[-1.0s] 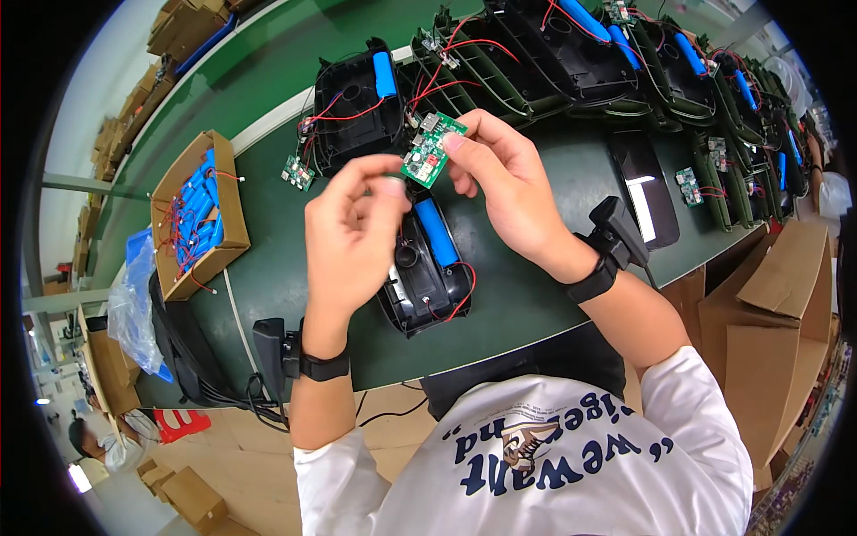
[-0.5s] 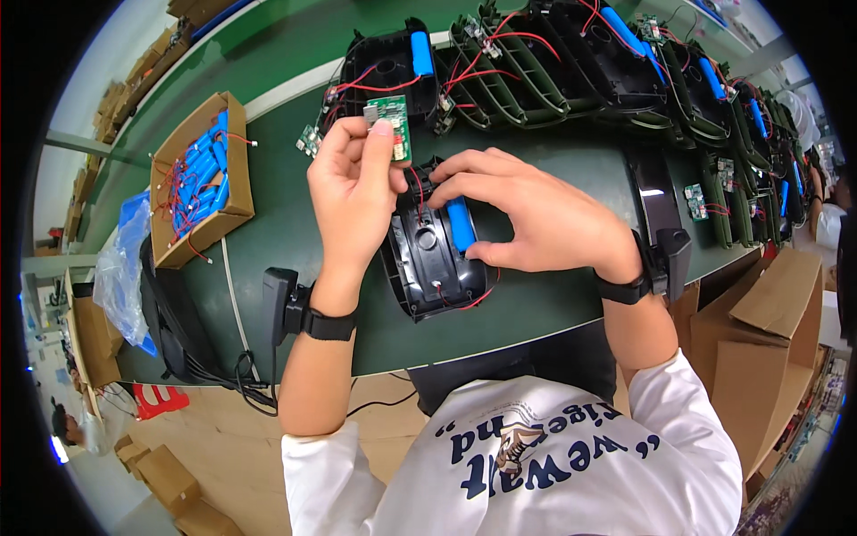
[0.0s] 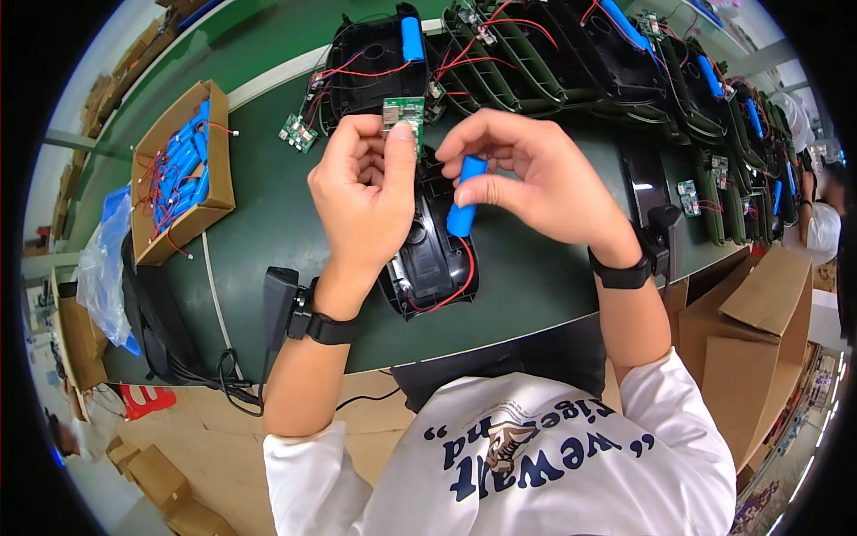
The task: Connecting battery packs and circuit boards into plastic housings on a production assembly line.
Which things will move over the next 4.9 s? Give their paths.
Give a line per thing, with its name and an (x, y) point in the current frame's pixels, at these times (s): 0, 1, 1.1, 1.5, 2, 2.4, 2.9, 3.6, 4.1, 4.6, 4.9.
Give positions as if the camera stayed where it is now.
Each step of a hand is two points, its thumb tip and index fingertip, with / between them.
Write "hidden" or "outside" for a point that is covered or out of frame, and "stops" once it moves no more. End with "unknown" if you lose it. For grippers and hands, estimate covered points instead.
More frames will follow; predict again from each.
green circuit board: (403, 127) (399, 124) (399, 124) (394, 122) (366, 121) (392, 134) (405, 120) (424, 125) (426, 130) (434, 127) (435, 132)
blue battery pack with red wire: (466, 196) (453, 217) stops
left hand: (407, 126)/(398, 135) (400, 125)/(392, 132) (401, 125)/(392, 132) (397, 122)/(386, 127) (360, 117)/(362, 119) (384, 124)/(371, 102) (408, 152)/(378, 109) (417, 162)/(395, 108) (408, 160)/(394, 107) (415, 161)/(401, 111) (419, 169)/(408, 122)
right hand: (462, 195)/(448, 158) (439, 216)/(430, 186) (441, 219)/(435, 185) (433, 278)/(435, 230) (446, 234)/(425, 227) (443, 160)/(432, 147) (447, 153)/(445, 141) (455, 159)/(459, 147) (457, 166)/(453, 152) (455, 164)/(461, 150) (453, 166)/(464, 151)

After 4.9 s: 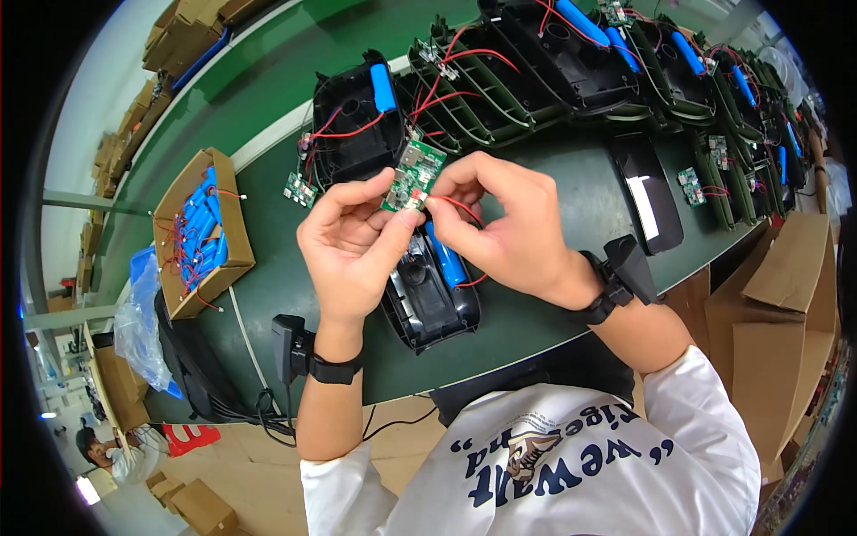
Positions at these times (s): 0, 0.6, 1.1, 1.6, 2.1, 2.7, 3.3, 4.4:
green circuit board: (414, 177) (419, 177) (414, 189) (414, 208) (405, 206) (348, 192) (337, 180) (378, 179)
left hand: (405, 215)/(387, 172) (412, 213)/(396, 172) (403, 217)/(401, 169) (406, 224)/(409, 178) (399, 225)/(402, 182) (327, 213)/(313, 195) (320, 207)/(306, 192) (359, 203)/(344, 184)
right hand: (435, 207)/(443, 191) (435, 205)/(438, 193) (448, 204)/(434, 188) (444, 217)/(434, 205) (437, 213)/(431, 199) (409, 243)/(395, 215) (416, 245)/(404, 224) (409, 235)/(406, 235)

